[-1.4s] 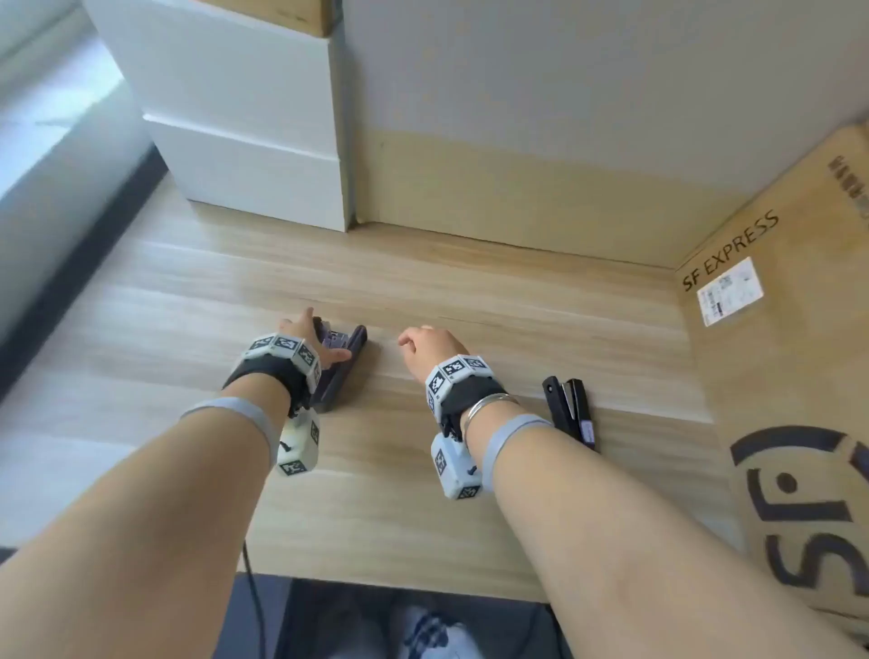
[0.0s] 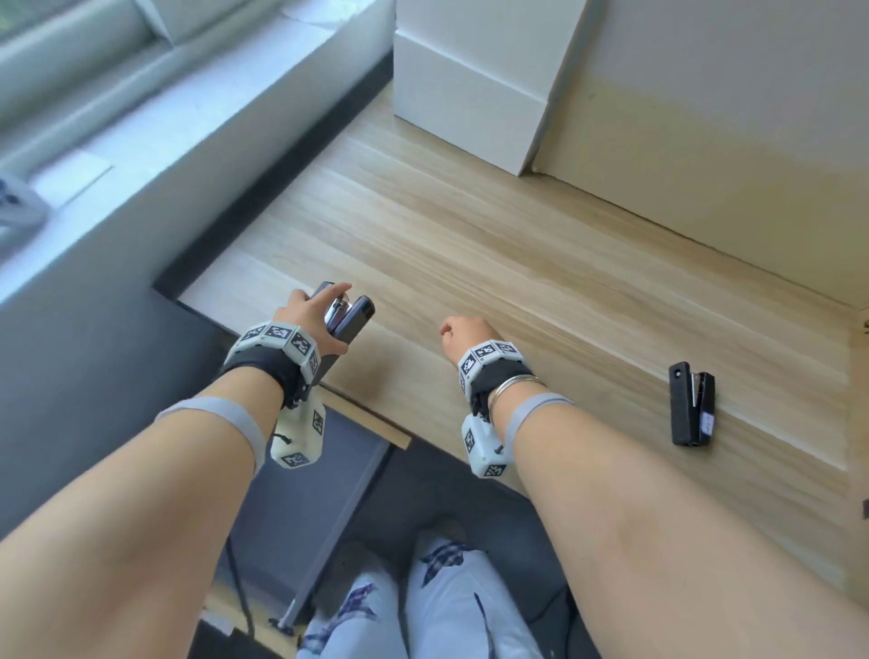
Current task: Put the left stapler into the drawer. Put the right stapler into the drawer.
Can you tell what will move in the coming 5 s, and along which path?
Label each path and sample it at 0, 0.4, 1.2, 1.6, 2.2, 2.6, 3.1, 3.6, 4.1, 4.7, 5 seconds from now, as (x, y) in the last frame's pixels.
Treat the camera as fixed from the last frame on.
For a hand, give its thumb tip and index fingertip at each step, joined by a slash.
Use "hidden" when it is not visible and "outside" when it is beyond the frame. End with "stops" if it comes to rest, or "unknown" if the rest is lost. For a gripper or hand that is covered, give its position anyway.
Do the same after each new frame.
dark grey stapler: (339, 326) (216, 401) (254, 438) (265, 429) (253, 424) (233, 438) stops
black stapler with white label: (691, 405) (691, 405) (691, 405) (691, 405) (691, 405) (691, 405) (691, 405) (684, 380) (675, 383) (538, 370) (390, 394)
left hand: (343, 347)/(348, 288) (241, 424)/(245, 369) (259, 469)/(264, 417) (265, 459)/(272, 413) (260, 451)/(248, 424) (260, 424)/(260, 416) (307, 346)/(309, 352) (452, 336)/(460, 340) (492, 332)/(497, 335) (411, 346)/(420, 348) (309, 369)/(322, 368)
right hand: (455, 335)/(440, 335) (378, 342)/(373, 338) (366, 334)/(364, 320) (365, 334)/(363, 319) (365, 337)/(363, 322) (399, 347)/(396, 330) (497, 349)/(499, 332) (672, 394)/(681, 377) (660, 397)/(699, 380) (520, 361)/(555, 325) (383, 380)/(407, 352)

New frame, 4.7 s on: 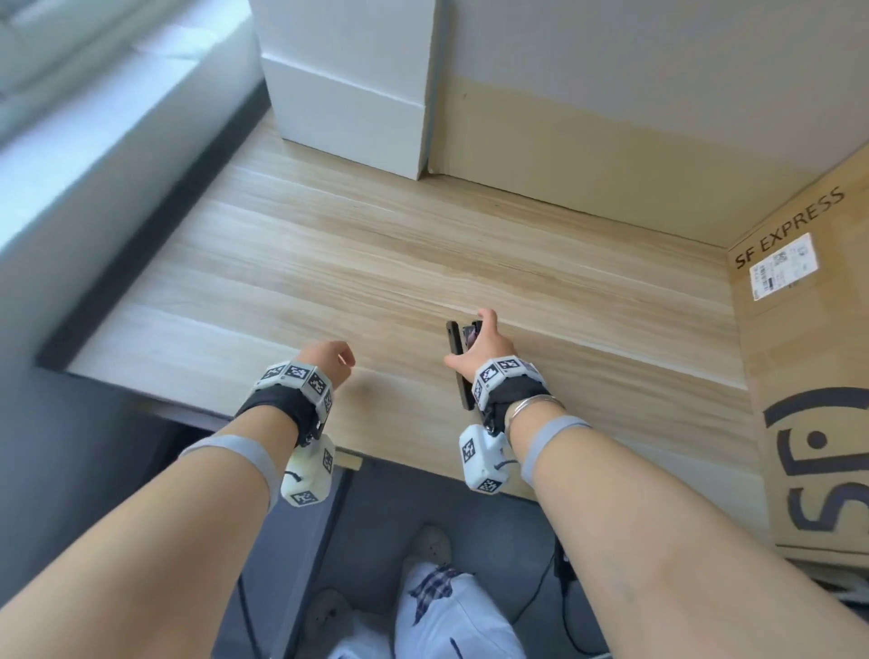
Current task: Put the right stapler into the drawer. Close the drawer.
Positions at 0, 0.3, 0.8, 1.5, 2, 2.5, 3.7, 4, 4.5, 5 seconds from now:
black stapler with white label: (463, 360) (315, 417) (200, 533) (231, 515) (226, 512) (161, 548) (161, 548) (161, 548) hidden hidden
grey drawer with wooden front: (272, 557) (272, 557) (272, 557) (272, 557) (272, 557) (272, 557) (262, 507) (273, 474) (275, 457) (271, 443)
left hand: (339, 365)/(350, 364) (233, 412)/(250, 407) (165, 505)/(185, 499) (182, 543)/(199, 538) (188, 549)/(203, 544) (144, 583)/(163, 575) (161, 641)/(160, 608) (187, 554)/(182, 532) (236, 471)/(203, 467) (241, 445)/(238, 447)
right hand: (448, 356)/(475, 315) (314, 405)/(334, 372) (234, 514)/(253, 482) (270, 512)/(296, 490) (277, 511)/(302, 492) (273, 478)/(278, 477) (313, 392)/(315, 399) (334, 387)/(334, 393) (351, 375)/(346, 384) (347, 374)/(346, 384)

